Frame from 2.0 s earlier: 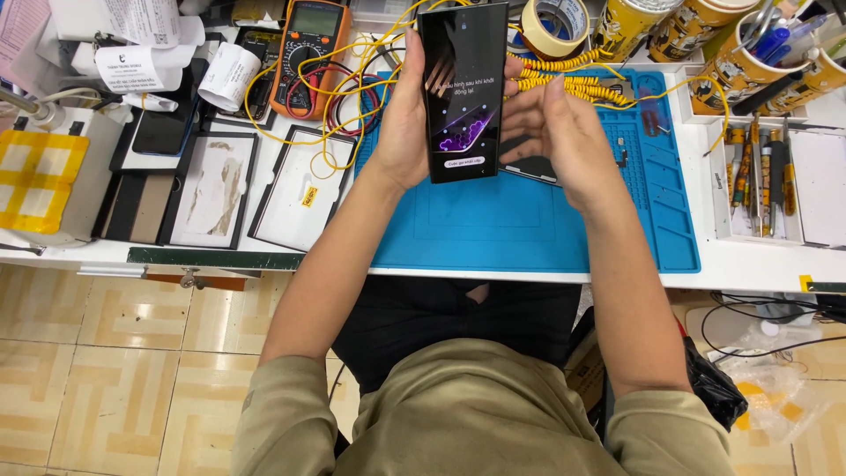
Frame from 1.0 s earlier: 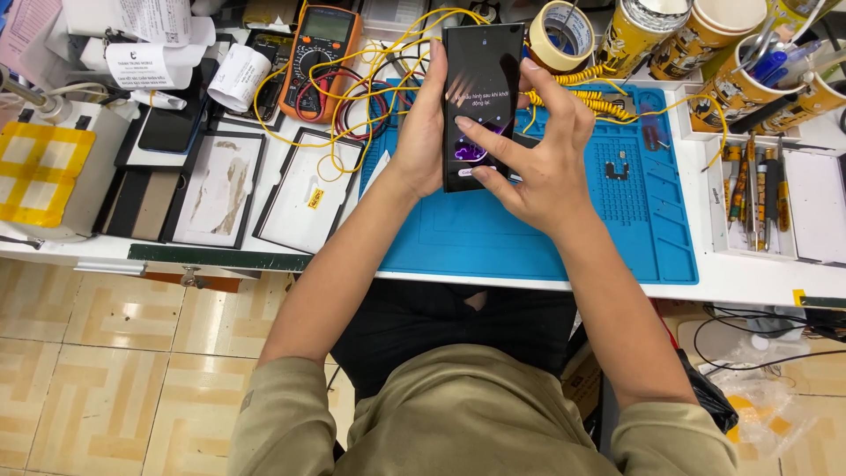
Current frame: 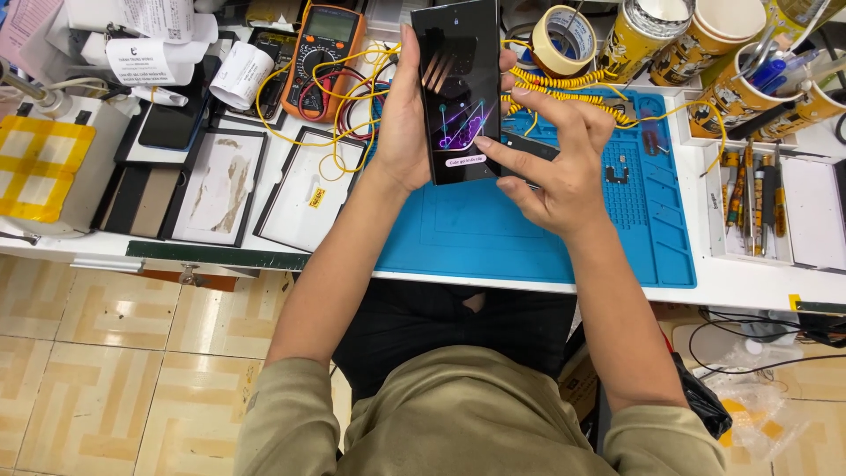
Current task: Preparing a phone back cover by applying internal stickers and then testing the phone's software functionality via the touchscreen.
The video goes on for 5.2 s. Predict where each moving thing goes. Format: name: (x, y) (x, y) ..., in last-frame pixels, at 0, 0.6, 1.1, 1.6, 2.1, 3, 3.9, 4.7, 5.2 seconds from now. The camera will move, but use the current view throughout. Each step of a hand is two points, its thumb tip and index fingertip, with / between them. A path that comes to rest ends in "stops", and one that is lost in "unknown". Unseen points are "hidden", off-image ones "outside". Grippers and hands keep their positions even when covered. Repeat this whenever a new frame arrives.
black smartphone: (461, 93) (474, 103) (478, 106) (478, 109) (480, 108) (479, 108) (484, 108) (479, 116) (492, 117)
left hand: (409, 31)/(502, 41) (426, 44)/(519, 56) (430, 45)/(524, 62) (431, 46)/(523, 61) (432, 46)/(523, 63) (430, 45)/(524, 63) (446, 41)/(525, 58) (433, 44)/(516, 56) (454, 45)/(536, 76)
right hand: (502, 181)/(478, 137) (575, 159)/(543, 108) (543, 162)/(520, 111) (536, 159)/(513, 113) (528, 157)/(505, 113) (525, 157)/(503, 114) (574, 123)/(560, 92) (633, 114)/(633, 103) (581, 95)/(546, 89)

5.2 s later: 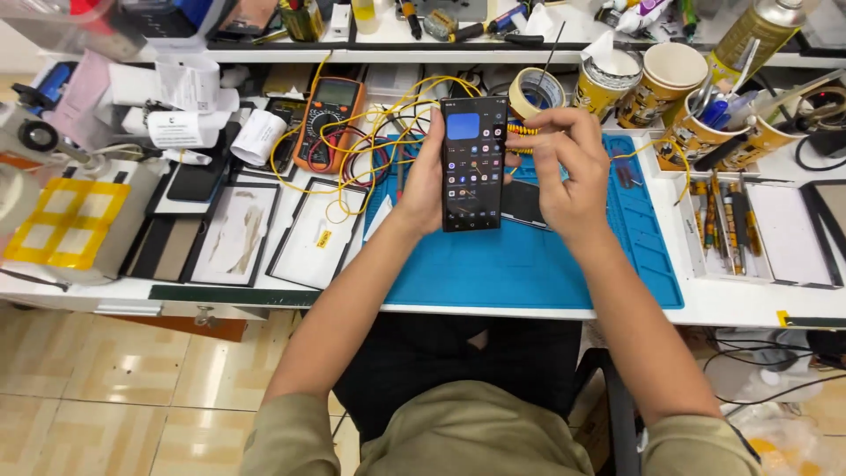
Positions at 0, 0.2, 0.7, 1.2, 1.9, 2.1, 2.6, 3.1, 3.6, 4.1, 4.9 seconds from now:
left hand: (435, 109)/(506, 129) (430, 105)/(502, 125) (413, 105)/(498, 118) (432, 113)/(509, 130) (434, 114)/(505, 127) (437, 117)/(507, 135) (449, 120)/(520, 142) (441, 118)/(516, 130) (426, 113)/(508, 127) (425, 113)/(505, 128) (433, 116)/(511, 132)
right hand: (540, 142)/(513, 139) (515, 191)/(506, 136) (488, 231)/(470, 183) (493, 216)/(479, 170) (507, 207)/(490, 162) (523, 192)/(511, 143) (539, 182)/(528, 127) (535, 180)/(527, 130) (502, 209)/(488, 162) (489, 219)/(475, 174) (497, 203)/(485, 160)

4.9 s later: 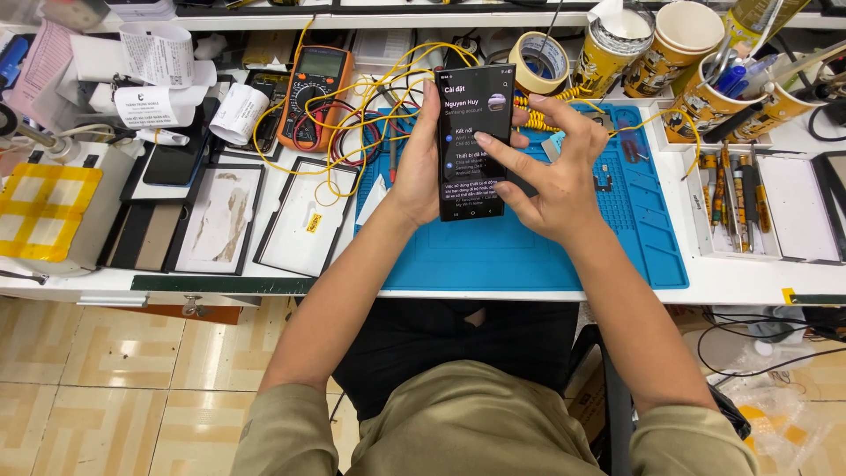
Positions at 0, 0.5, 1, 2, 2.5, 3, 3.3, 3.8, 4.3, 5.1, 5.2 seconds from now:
right hand: (500, 181)/(486, 134) (536, 169)/(522, 119) (536, 165)/(525, 117) (525, 167)/(513, 124) (523, 168)/(511, 126) (500, 191)/(489, 140) (506, 177)/(499, 124) (527, 170)/(523, 114) (528, 168)/(527, 112) (587, 137)/(560, 113) (576, 147)/(547, 128)

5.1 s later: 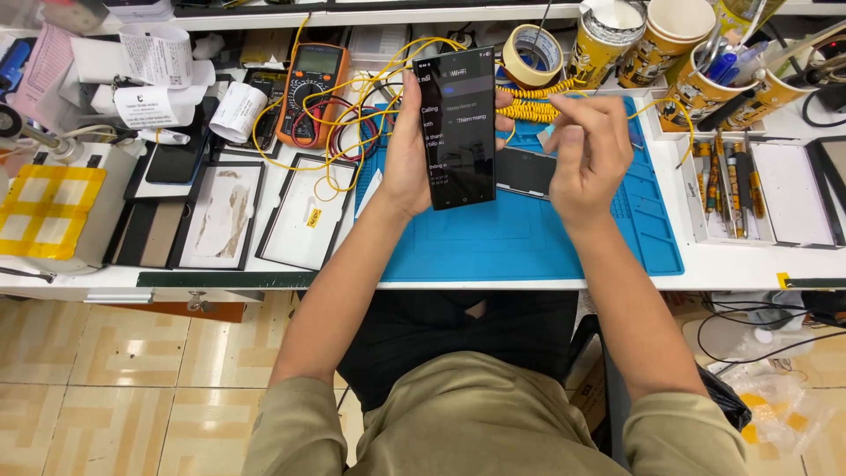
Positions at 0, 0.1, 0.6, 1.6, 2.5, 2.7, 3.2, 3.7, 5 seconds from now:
right hand: (577, 123)/(552, 100) (568, 134)/(540, 116) (507, 180)/(490, 119) (515, 170)/(493, 120) (500, 174)/(477, 130) (497, 175)/(475, 131) (501, 171)/(477, 129) (517, 168)/(497, 116) (490, 158)/(514, 89)

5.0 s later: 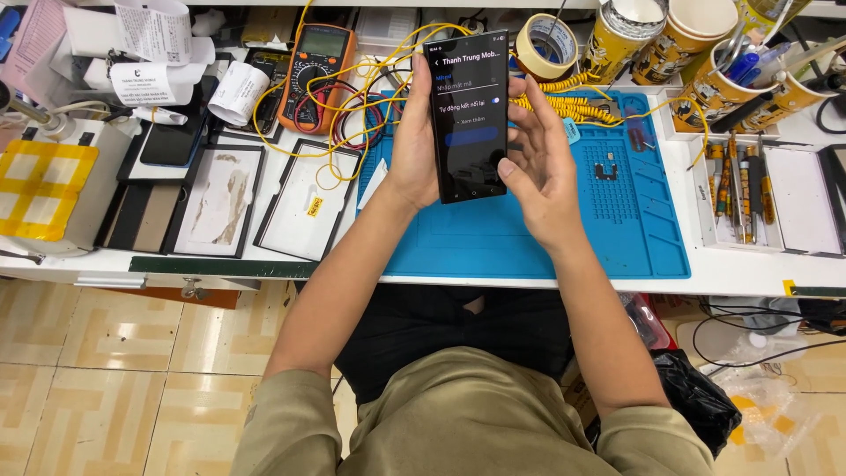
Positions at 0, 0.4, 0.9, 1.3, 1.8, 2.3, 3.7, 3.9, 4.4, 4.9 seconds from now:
black smartphone: (469, 118) (468, 117) (470, 119) (486, 133) (476, 125) (472, 122) (473, 122) (486, 132) (487, 135) (496, 141)
left hand: (420, 59)/(515, 73) (417, 58)/(511, 70) (422, 60)/(514, 75) (448, 74)/(492, 63) (433, 65)/(527, 92) (425, 63)/(525, 87) (426, 64)/(525, 80) (447, 73)/(517, 81) (451, 75)/(539, 101) (464, 83)/(514, 87)
right hand: (502, 157)/(531, 86) (491, 165)/(526, 89) (497, 162)/(535, 91) (487, 160)/(496, 108) (522, 154)/(553, 88) (503, 155)/(532, 86) (504, 156)/(541, 87) (501, 160)/(519, 104) (534, 166)/(546, 102) (517, 166)/(522, 103)

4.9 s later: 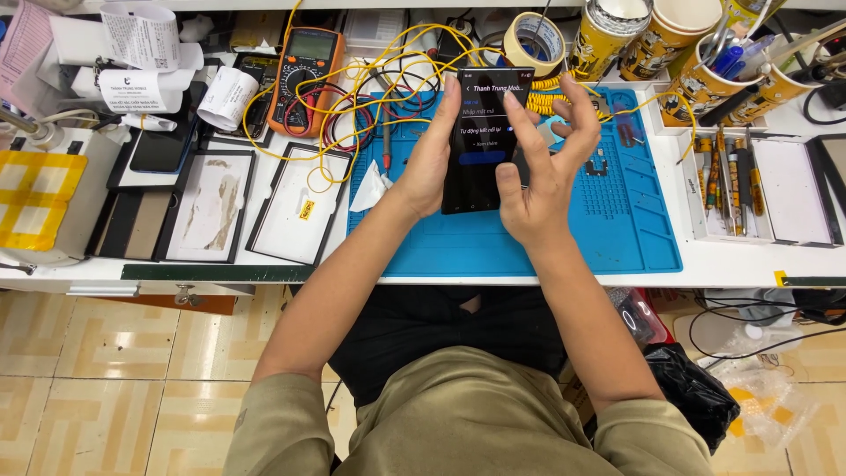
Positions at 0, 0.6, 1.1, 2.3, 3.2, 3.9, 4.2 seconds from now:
black smartphone: (485, 140) (495, 150) (472, 131) (469, 128) (470, 128) (476, 132) (478, 133)
left hand: (450, 83)/(502, 86) (467, 91)/(518, 92) (434, 73)/(518, 90) (422, 71)/(515, 94) (423, 71)/(513, 91) (432, 76)/(516, 96) (434, 79)/(506, 96)
right hand: (506, 164)/(508, 101) (489, 164)/(489, 106) (535, 154)/(543, 91) (506, 140)/(513, 101) (502, 144)/(512, 102) (485, 153)/(511, 100) (481, 154)/(512, 99)

